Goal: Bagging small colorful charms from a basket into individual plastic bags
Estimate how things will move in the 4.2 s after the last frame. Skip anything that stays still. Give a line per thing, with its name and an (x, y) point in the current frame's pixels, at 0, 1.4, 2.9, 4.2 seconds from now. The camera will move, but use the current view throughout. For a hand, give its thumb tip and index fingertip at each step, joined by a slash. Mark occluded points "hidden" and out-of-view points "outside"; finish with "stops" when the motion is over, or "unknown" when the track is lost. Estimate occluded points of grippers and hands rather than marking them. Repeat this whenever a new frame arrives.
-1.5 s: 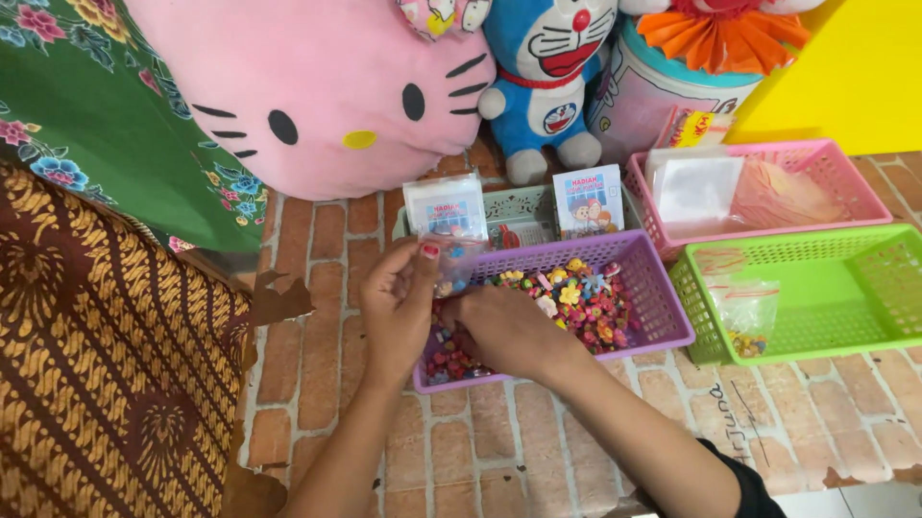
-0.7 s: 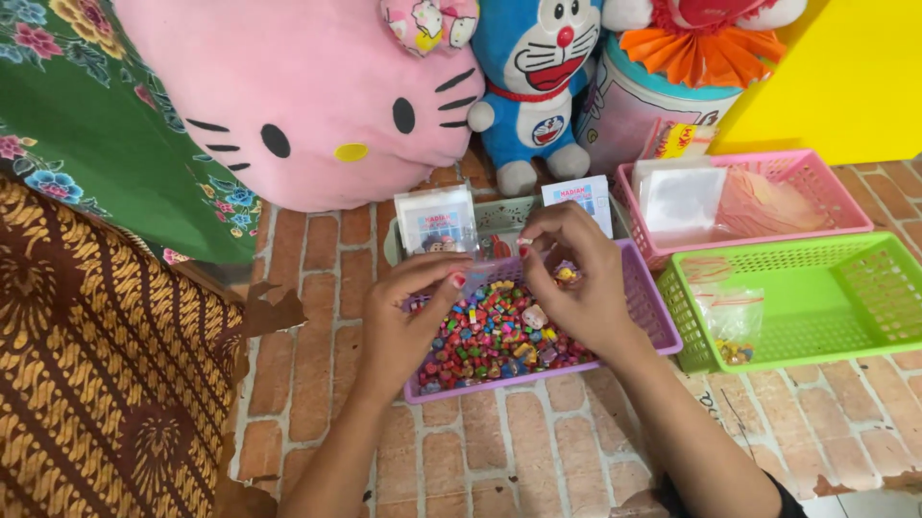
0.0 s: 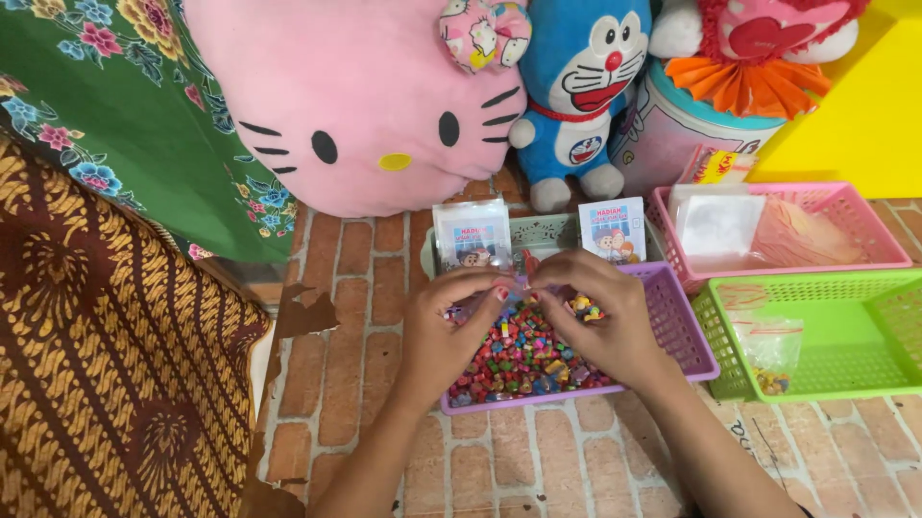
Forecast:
small clear zip bag with red seal: (504, 286) (499, 298) (495, 300) (448, 258)
left hand: (504, 288)/(512, 282) (510, 303)/(506, 294) (485, 290)/(474, 226) (478, 275)/(477, 257)
right hand: (532, 290)/(527, 284) (529, 297)/(526, 293) (528, 298)/(513, 294) (502, 360)/(518, 366)

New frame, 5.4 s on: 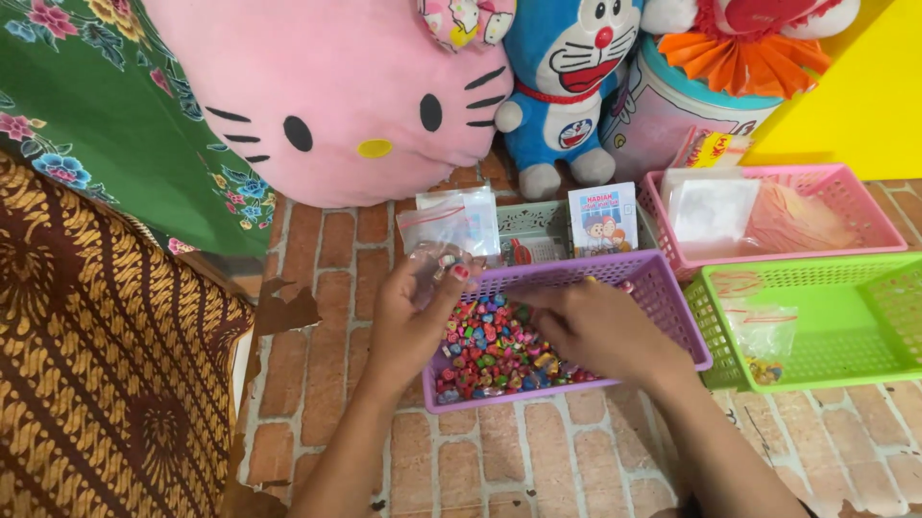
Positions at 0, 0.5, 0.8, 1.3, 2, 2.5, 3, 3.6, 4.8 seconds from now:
small clear zip bag with red seal: (436, 243) (436, 245) (441, 246) (448, 248) (451, 252) stops
right hand: (541, 313)/(509, 303) (547, 326)/(520, 320) (543, 338)/(514, 334) (569, 333)/(542, 316) (583, 334)/(610, 306) (543, 373)/(550, 295) (525, 343)/(496, 328) (553, 364)/(542, 323) (536, 380)/(524, 335)

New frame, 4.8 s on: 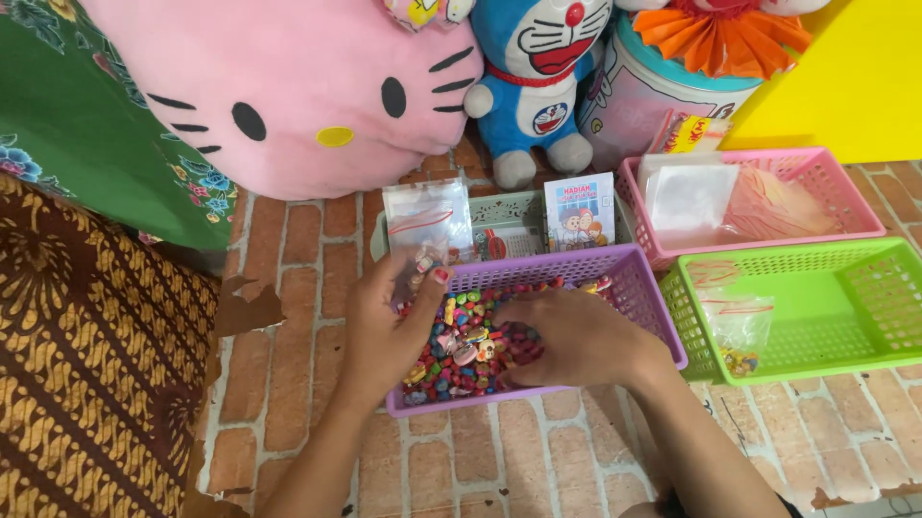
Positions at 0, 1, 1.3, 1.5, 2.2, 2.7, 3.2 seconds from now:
right hand: (509, 375)/(498, 328) (545, 374)/(522, 349) (552, 368)/(534, 347) (551, 336)/(522, 326) (552, 295)/(531, 281) (551, 293)/(531, 281) (565, 287)/(532, 276)

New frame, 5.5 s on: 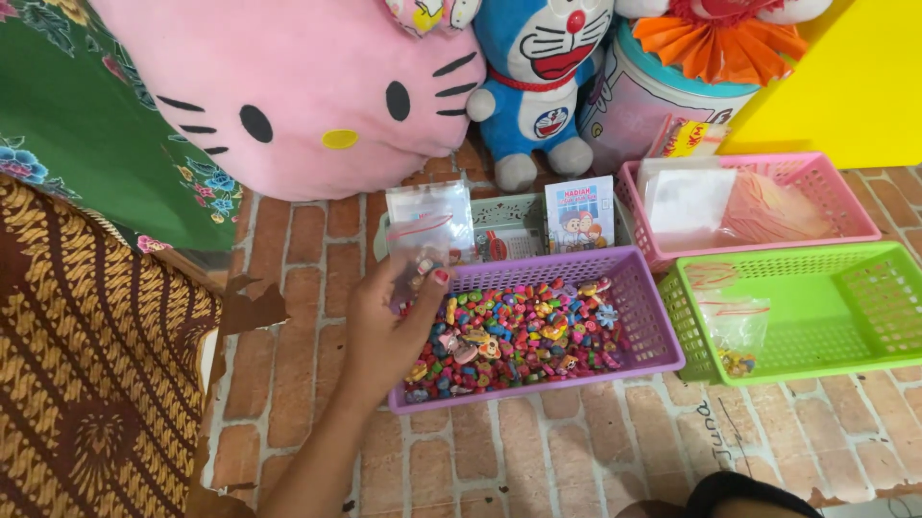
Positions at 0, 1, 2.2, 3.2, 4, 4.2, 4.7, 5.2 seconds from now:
small clear zip bag with red seal: (422, 249) (404, 243) stops
right hand: outside (479, 335)/(463, 343) (493, 317)/(455, 321) (517, 316)/(498, 327) (534, 315)/(520, 331) (530, 293)/(501, 292) (538, 321)/(510, 332) (531, 304)/(520, 293)

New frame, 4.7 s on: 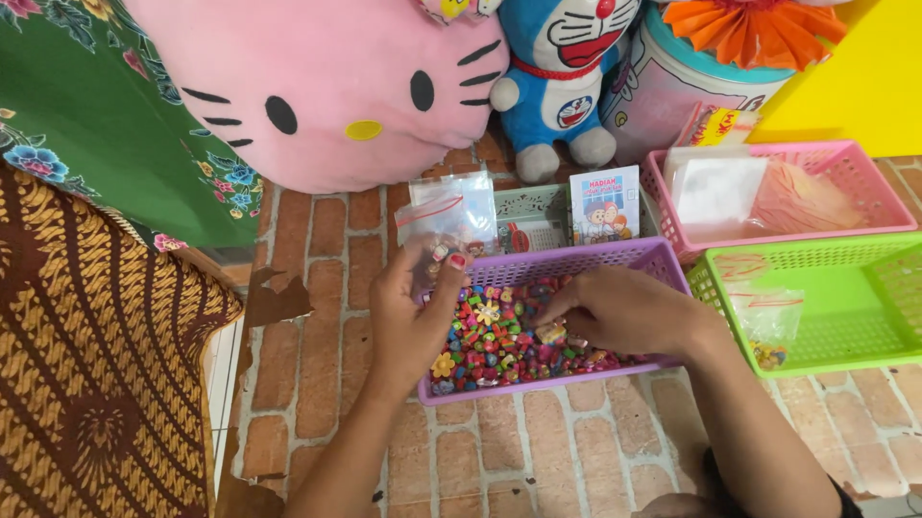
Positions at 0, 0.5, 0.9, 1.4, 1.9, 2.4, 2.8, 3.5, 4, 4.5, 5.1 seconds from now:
right hand: (563, 315)/(534, 326) (554, 299)/(542, 287) (545, 324)/(521, 323) (564, 323)/(536, 317) (593, 332)/(614, 343) (559, 342)/(522, 339) (524, 362)/(529, 339) (520, 368)/(537, 351) (524, 367)/(547, 355) (543, 363)/(553, 368) (555, 309)/(553, 320)

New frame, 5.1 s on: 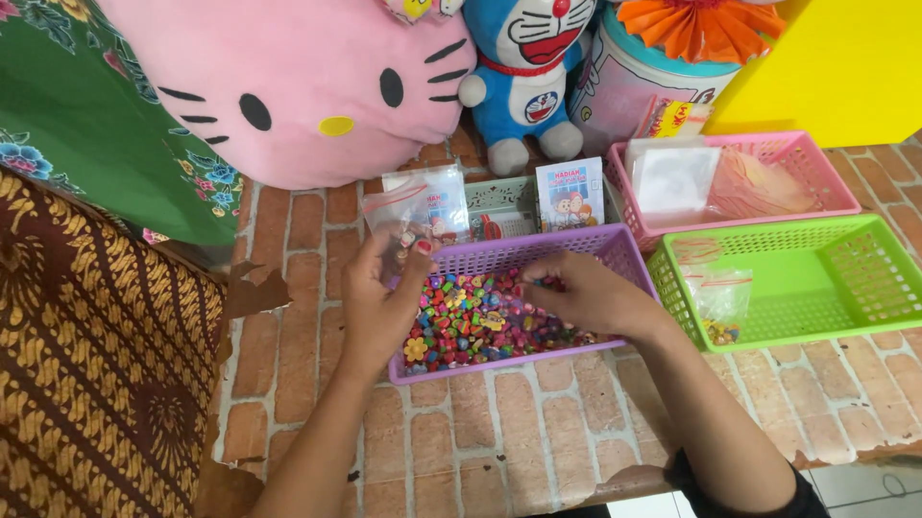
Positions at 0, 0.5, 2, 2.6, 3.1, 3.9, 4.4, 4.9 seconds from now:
right hand: (524, 295)/(523, 305) (537, 241)/(523, 264) (550, 261)/(515, 271) (538, 280)/(515, 277) (530, 303)/(518, 291) (536, 305)/(515, 289) (528, 308)/(509, 298) (527, 311)/(504, 310)

